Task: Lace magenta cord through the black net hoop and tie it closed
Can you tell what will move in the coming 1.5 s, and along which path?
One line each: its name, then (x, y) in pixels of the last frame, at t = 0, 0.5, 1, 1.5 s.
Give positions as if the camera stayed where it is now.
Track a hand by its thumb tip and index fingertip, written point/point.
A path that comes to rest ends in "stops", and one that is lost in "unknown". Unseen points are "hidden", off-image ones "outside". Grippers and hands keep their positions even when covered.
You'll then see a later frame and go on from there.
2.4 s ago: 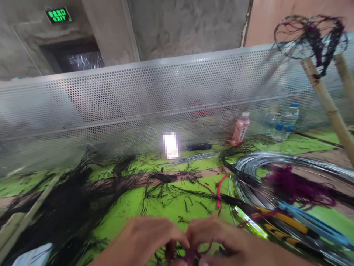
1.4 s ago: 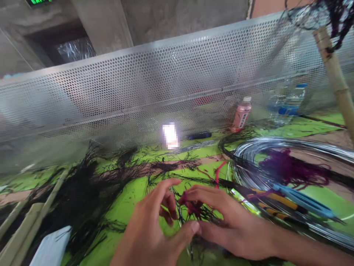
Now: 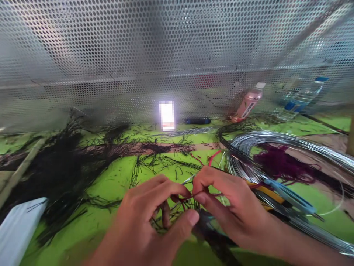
wire hoop with black net: (181, 205) (186, 204) (184, 200) (185, 197)
left hand: (187, 206)/(191, 203) (186, 198)/(194, 204) (181, 197)/(185, 202) (177, 197)/(184, 205)
right hand: (197, 193)/(201, 203) (201, 191)/(203, 199) (199, 197)/(193, 192) (199, 199)/(198, 206)

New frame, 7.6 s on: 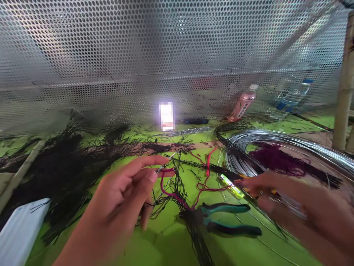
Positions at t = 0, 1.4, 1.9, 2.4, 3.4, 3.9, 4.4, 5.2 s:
wire hoop with black net: (163, 185) (133, 165) (128, 164) (112, 170) (134, 181) stops
magenta cord: (177, 198) (178, 148) (157, 166) (168, 167) (192, 173) (188, 183) (188, 184) (188, 181)
left hand: (162, 168)/(166, 163) (135, 151)/(130, 140) (126, 150)/(118, 135) (121, 160)/(111, 139) (180, 181)/(185, 190) (178, 186)/(187, 188) stops

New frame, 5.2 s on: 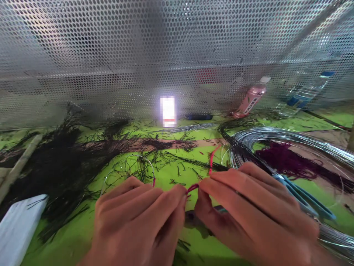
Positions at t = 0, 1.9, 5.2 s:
wire hoop with black net: (127, 174) (136, 174) (151, 171)
magenta cord: (192, 188) (223, 190) (199, 168)
left hand: (178, 193)/(188, 198) (150, 191)/(147, 197) (155, 175)/(157, 140)
right hand: (204, 186)/(202, 198) (169, 191)/(169, 185) (248, 136)/(250, 138)

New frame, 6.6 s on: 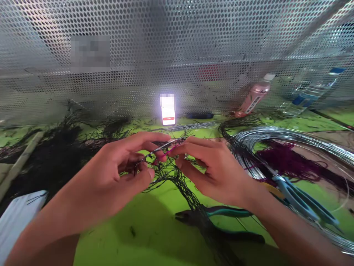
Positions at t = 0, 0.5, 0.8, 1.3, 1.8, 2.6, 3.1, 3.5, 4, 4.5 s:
wire hoop with black net: (161, 164) (163, 165) (165, 166) (169, 166) (168, 167) (176, 165) (179, 168) (174, 169) stops
magenta cord: (166, 153) (169, 146) (169, 150) (176, 146) (167, 153) (173, 146) (179, 144) (176, 146) (206, 190) (204, 188)
left hand: (156, 166)/(170, 140) (165, 166)/(169, 137) (168, 170)/(168, 139) (163, 160)/(173, 150) (164, 156)/(170, 148) (169, 168)/(171, 173) (157, 164)/(154, 177) (165, 159)/(170, 156) (166, 158)/(177, 153) (164, 158)/(177, 152)
right hand: (181, 159)/(170, 155) (172, 160)/(169, 148) (176, 155)/(176, 153) (182, 151)/(176, 148) (179, 163)/(172, 164) (184, 158)/(181, 154) (191, 152)/(187, 148) (185, 160)/(180, 156) (187, 170)/(184, 167) (190, 169)/(185, 165)

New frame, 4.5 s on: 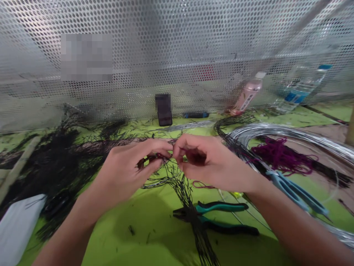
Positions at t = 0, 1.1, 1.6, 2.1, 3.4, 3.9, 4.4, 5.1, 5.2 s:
wire hoop with black net: (166, 168) (162, 169) (158, 171) (155, 173) (148, 172) (147, 174) (148, 177) (150, 182) (151, 184)
magenta cord: (196, 184) (163, 160) (162, 159) (158, 160) (219, 162) (215, 207) (170, 197) (155, 171) (154, 174)
left hand: (158, 157)/(170, 151) (162, 159)/(169, 148) (155, 163)/(169, 149) (147, 160)/(162, 151) (144, 162)/(150, 156) (152, 158)/(157, 154) unknown
right hand: (182, 167)/(177, 162) (171, 166)/(165, 171) (167, 161)/(166, 165) (164, 165)/(165, 168) unknown

